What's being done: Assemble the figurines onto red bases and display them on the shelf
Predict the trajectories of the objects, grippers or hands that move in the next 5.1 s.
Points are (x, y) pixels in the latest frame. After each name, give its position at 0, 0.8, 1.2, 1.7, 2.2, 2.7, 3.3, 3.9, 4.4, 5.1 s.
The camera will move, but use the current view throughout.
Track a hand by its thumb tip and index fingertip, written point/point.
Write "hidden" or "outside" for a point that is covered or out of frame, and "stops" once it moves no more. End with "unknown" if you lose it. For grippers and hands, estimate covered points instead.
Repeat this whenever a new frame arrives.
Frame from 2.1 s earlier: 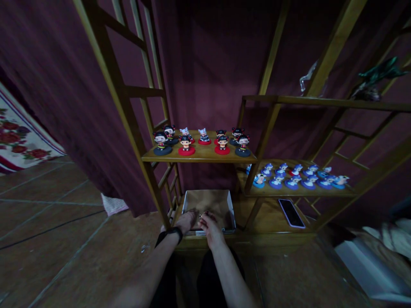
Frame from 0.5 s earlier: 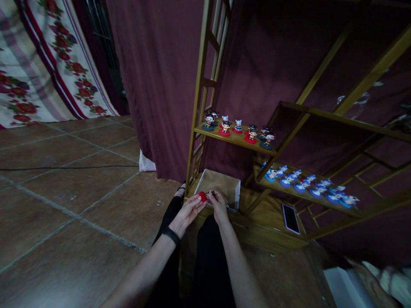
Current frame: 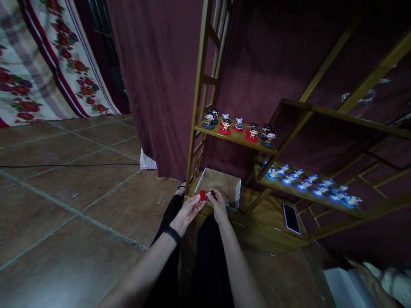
small black-haired figurine in red: (209, 194) (208, 195) (207, 195) (204, 196) (201, 194) (202, 196) (200, 198) (201, 195) (200, 197) (201, 204)
round red base: (202, 196) (202, 196) (201, 198) (198, 200) (198, 200) (198, 201) (196, 202) (200, 201) (199, 203) (201, 198)
right hand: (209, 195)/(210, 191) (207, 196)/(208, 193) (205, 197)/(206, 193) (202, 198)/(203, 193) (202, 197)/(202, 195) (200, 200)/(200, 197) (199, 202)/(198, 198) (201, 199)/(200, 195) (202, 201)/(201, 195) (203, 203)/(204, 196)

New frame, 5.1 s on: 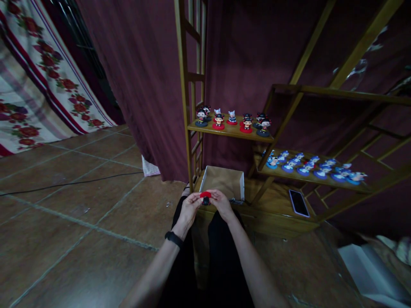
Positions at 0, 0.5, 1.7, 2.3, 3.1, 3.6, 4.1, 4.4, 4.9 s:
small black-haired figurine in red: (206, 201) (205, 193) (207, 192) (215, 193) (217, 195) (215, 195) (207, 192) (207, 192) (204, 194)
left hand: (204, 200)/(203, 195) (206, 198)/(203, 194) (210, 195)/(209, 195) (210, 196)/(212, 193) (209, 200)/(213, 194) (210, 196)/(212, 194) (209, 195)/(208, 195) (207, 194)/(207, 195) (204, 197)/(204, 197)

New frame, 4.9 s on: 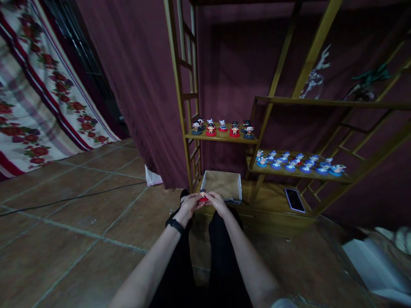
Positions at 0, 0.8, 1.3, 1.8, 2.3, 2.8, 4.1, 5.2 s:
small black-haired figurine in red: (203, 193) (204, 192) (206, 191) (217, 194) (220, 193) (214, 191) (219, 192) (219, 194)
round red base: (204, 200) (204, 197) (207, 195) (217, 199) (220, 198) (216, 195) (219, 197) (219, 198)
left hand: (203, 196)/(203, 196) (204, 195)/(204, 194) (207, 193)/(206, 192) (218, 196)/(215, 196) (220, 196)/(219, 195) (215, 193)/(214, 193) (219, 196)/(218, 194) (220, 196)/(219, 195)
right hand: (206, 194)/(206, 197) (205, 193)/(206, 195) (207, 190)/(206, 191) (219, 191)/(216, 195) (224, 190)/(221, 195) (229, 192)/(227, 193) (218, 195)/(221, 196) (219, 196)/(221, 197)

